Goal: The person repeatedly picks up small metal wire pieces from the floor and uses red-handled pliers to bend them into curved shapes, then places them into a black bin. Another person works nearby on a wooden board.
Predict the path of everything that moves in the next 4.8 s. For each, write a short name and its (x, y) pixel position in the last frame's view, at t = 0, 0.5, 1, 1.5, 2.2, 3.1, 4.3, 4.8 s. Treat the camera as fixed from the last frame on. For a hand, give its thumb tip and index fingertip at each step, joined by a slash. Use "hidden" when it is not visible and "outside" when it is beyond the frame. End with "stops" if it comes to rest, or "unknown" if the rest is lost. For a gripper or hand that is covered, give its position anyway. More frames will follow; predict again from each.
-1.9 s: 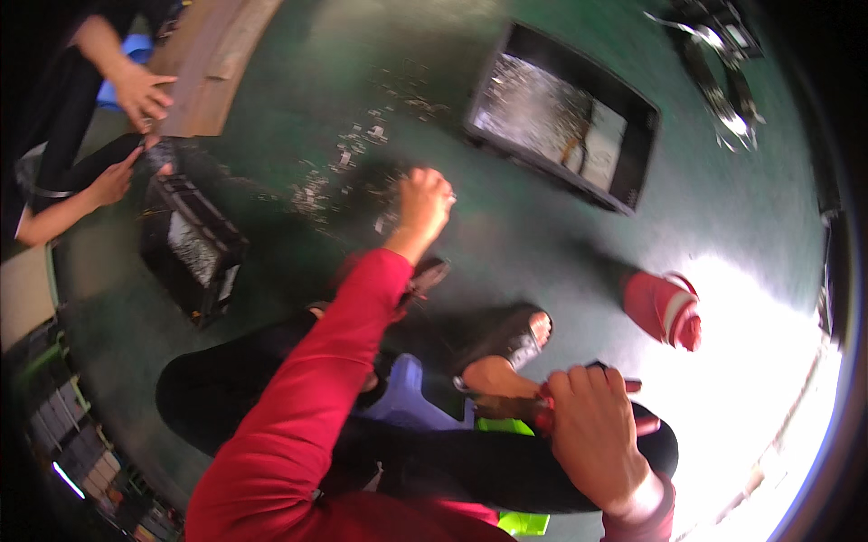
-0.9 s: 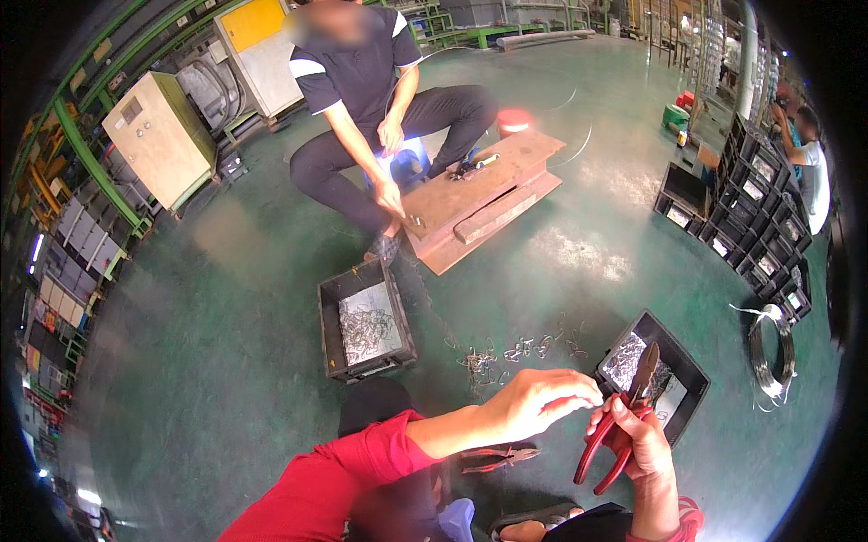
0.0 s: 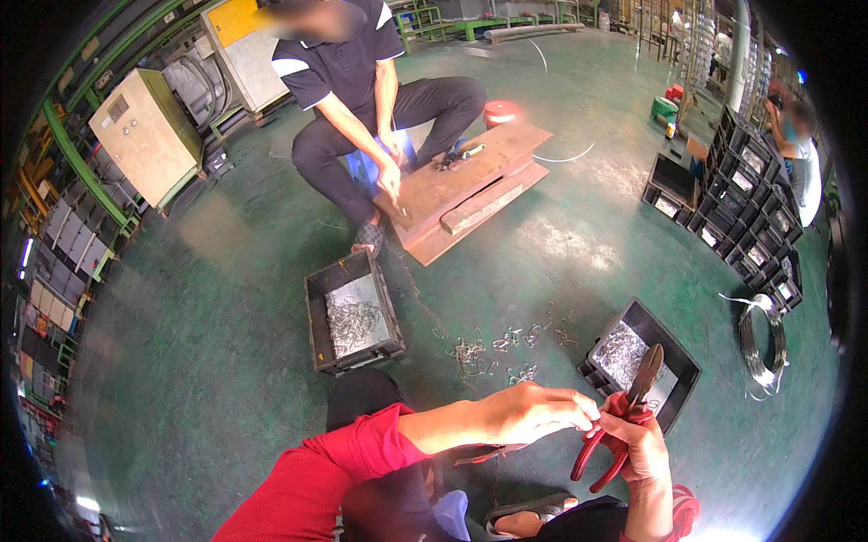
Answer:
red-handled pliers: (623, 412) (630, 414) (624, 419) (619, 412) (596, 434) (587, 439) (589, 438) (594, 438)
small metal wire piece: (595, 421) (589, 417) (585, 416) (582, 411) (561, 372) (570, 378) (575, 381) (574, 387)
left hand: (565, 430)/(591, 423) (554, 369)/(572, 344) (571, 430)/(571, 431) (570, 396)/(574, 404) (558, 374)/(567, 376) (557, 383)/(571, 374) (555, 388)/(574, 379) (556, 393)/(575, 385)
right hand: (604, 416)/(611, 414) (606, 416)/(615, 414) (598, 422)/(609, 418) (592, 416)/(601, 413) (574, 446)/(581, 433) (567, 451)/(570, 439) (569, 447)/(571, 445) (568, 445)/(578, 443)

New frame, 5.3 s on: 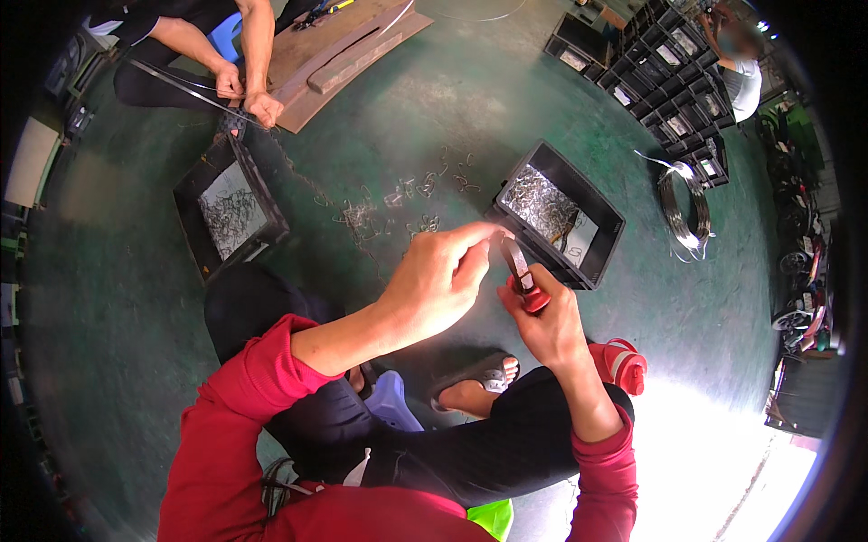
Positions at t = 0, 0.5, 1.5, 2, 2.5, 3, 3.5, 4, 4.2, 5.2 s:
red-handled pliers: (530, 290) (533, 283) (523, 294) (525, 294) (531, 289) (528, 280) (507, 314) (517, 300) (531, 291) (528, 294)
small metal wire piece: (500, 234) (504, 229) (491, 231) (491, 239) (495, 237) (497, 232) (480, 193) (486, 211) (483, 219) (488, 228)
left hand: (482, 245)/(501, 235) (486, 245)/(506, 230) (477, 246)/(496, 230) (479, 257)/(498, 249) (484, 258)/(504, 243) (489, 248)/(504, 238) (480, 206)/(491, 198) (482, 214)/(498, 198) (471, 206)/(486, 204) (482, 238)/(498, 228)
right hand: (502, 291)/(519, 289) (510, 276)/(529, 267) (498, 309)/(504, 301) (499, 298)/(516, 297) (504, 283)/(522, 279) (506, 272)/(523, 266) (494, 324)/(467, 324) (486, 312)/(483, 313) (504, 299)/(522, 295) (508, 301)/(526, 295)

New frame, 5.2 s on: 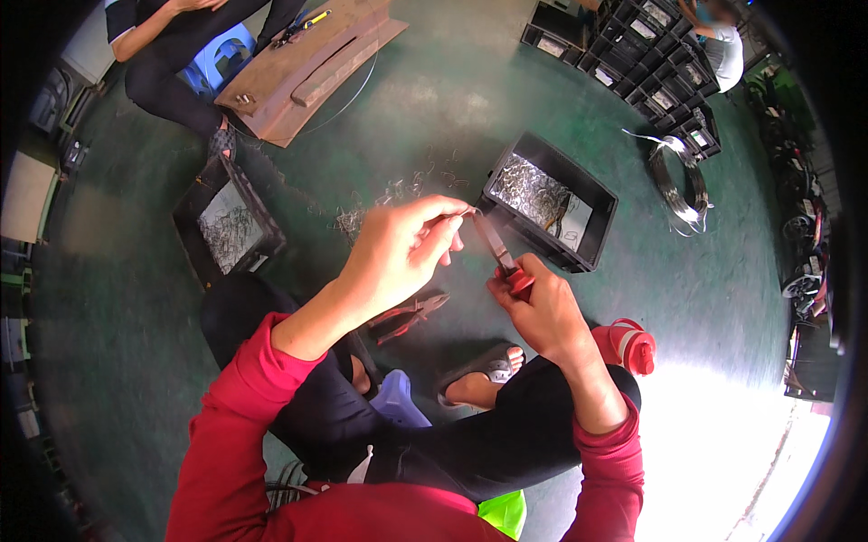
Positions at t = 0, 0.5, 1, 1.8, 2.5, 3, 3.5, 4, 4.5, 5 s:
red-handled pliers: (514, 275) (519, 279) (528, 269) (527, 285) (517, 292) (519, 297) (519, 297) (522, 289) (520, 289) (553, 326)
small metal wire piece: (464, 213) (467, 229) (470, 230) (469, 215) (473, 240) (479, 226) (479, 230) (482, 242) (482, 245) (509, 188)
left hand: (455, 221)/(471, 211) (457, 237)/(478, 233) (458, 235)/(486, 230) (458, 233)/(473, 208) (459, 245)/(479, 253) (477, 250)/(487, 233) (470, 247)/(488, 230) (470, 249)/(494, 244) (469, 256)/(490, 247) (504, 187)/(500, 188)
right hand: (493, 284)/(513, 277) (514, 281)/(533, 273) (537, 283)/(541, 255) (501, 298)/(510, 283) (496, 306)/(505, 289) (493, 304)/(503, 307) (493, 306)/(500, 309) (494, 297)/(512, 295) (492, 287)/(509, 284) (550, 337)/(563, 325)

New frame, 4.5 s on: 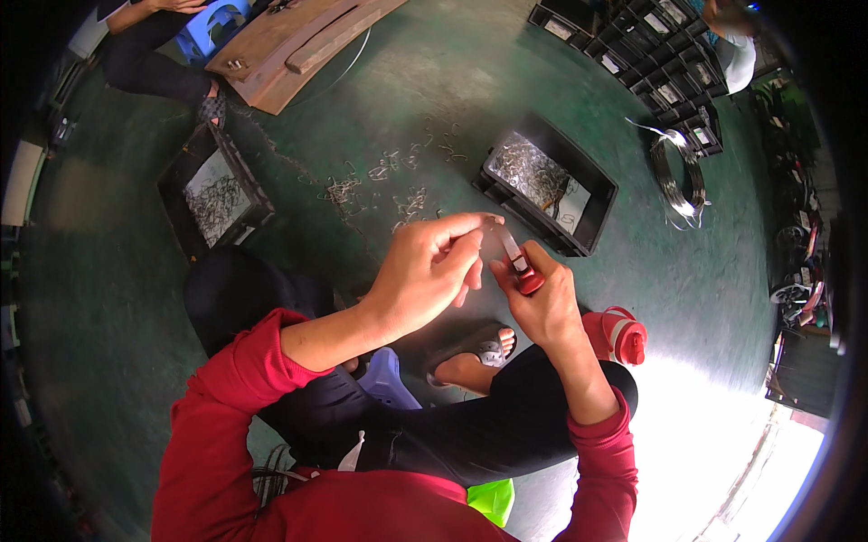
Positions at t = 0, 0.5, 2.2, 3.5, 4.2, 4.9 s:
red-handled pliers: (523, 272) (552, 311) (556, 270) (523, 283) (524, 290) (535, 286)
small metal wire piece: (487, 224) (515, 166) hidden hidden hidden hidden
small metal wire piece: hidden hidden (506, 260) (491, 217) (495, 227) (508, 237)
left hand: (476, 235)/(497, 226) (511, 164)/(505, 165) (509, 250)/(511, 247) (486, 222)/(501, 218) (489, 231)/(507, 231) (495, 243)/(517, 244)
right hand: (494, 268)/(512, 266) (548, 322)/(562, 311) (526, 282)/(535, 271) (501, 299)/(509, 284) (501, 305)/(509, 291) (506, 294)/(524, 290)

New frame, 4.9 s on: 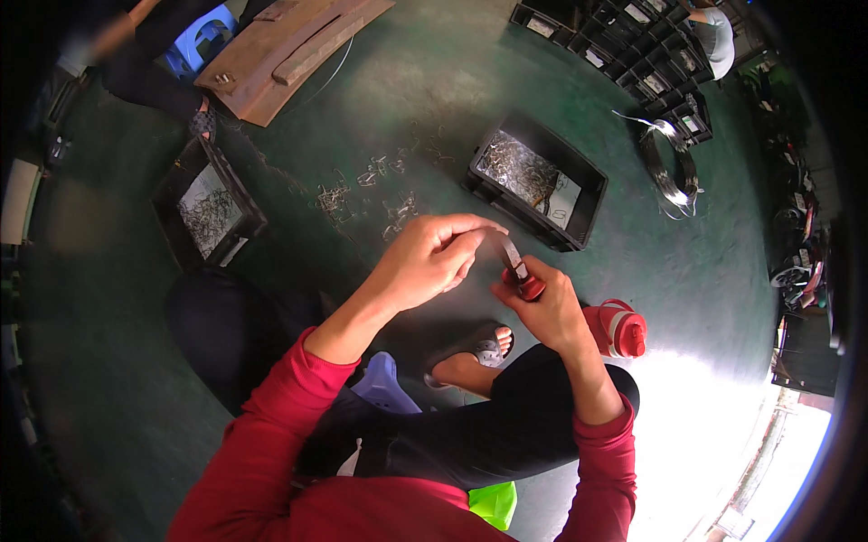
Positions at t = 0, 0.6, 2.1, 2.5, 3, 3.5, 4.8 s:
red-handled pliers: (523, 279) (528, 278) (494, 292) (517, 274) (521, 275) (528, 269) (605, 276)
small metal wire piece: (492, 230) (496, 231) (480, 197) (469, 210) (482, 216) (482, 222) (517, 185)
left hand: (477, 236)/(501, 236) (485, 240)/(505, 232) (465, 202)/(475, 197) (456, 203)/(471, 200) (473, 226)/(491, 220) (472, 224)/(497, 225) (523, 185)/(525, 191)
right hand: (495, 289)/(513, 284) (503, 274)/(520, 267) (478, 294)/(452, 305) (490, 282)/(505, 277) (502, 278)/(523, 270) (524, 275)/(540, 257) (583, 278)/(599, 272)

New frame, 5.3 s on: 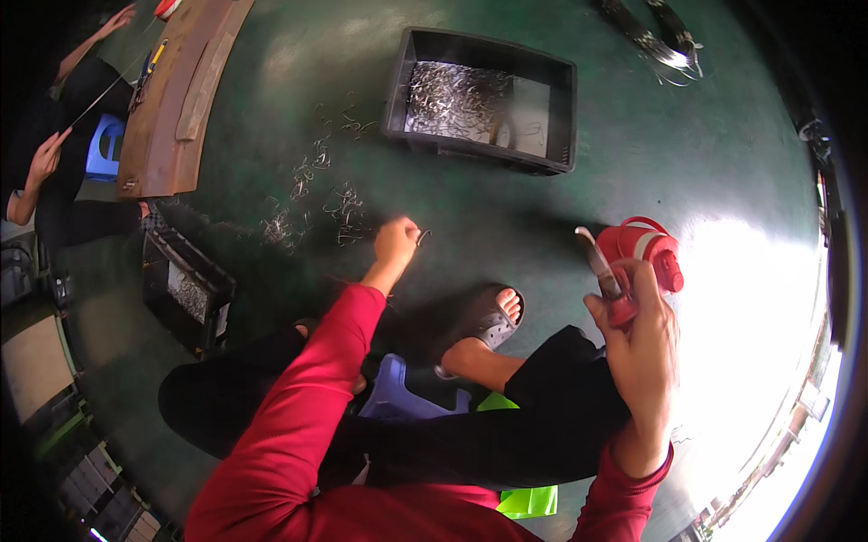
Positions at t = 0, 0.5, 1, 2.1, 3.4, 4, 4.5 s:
red-handled pliers: (614, 294) (554, 306) (429, 315) (439, 261) (392, 314) (367, 325) (380, 322)
small metal wire piece: hidden (416, 220) (327, 223) (204, 254) (246, 261) (239, 288) (274, 289)
left hand: (420, 227)/(415, 226) (415, 221)/(407, 221) (347, 230)/(356, 218) (195, 271)/(213, 255) (239, 273)/(262, 265) (228, 301)/(250, 274) (243, 323)/(271, 292)
right hand: (594, 302)/(618, 278) (549, 310)/(553, 279) (436, 334)/(454, 308) (444, 288)/(457, 261) (389, 354)/(409, 315) (350, 368)/(369, 336) (364, 355)/(376, 326)

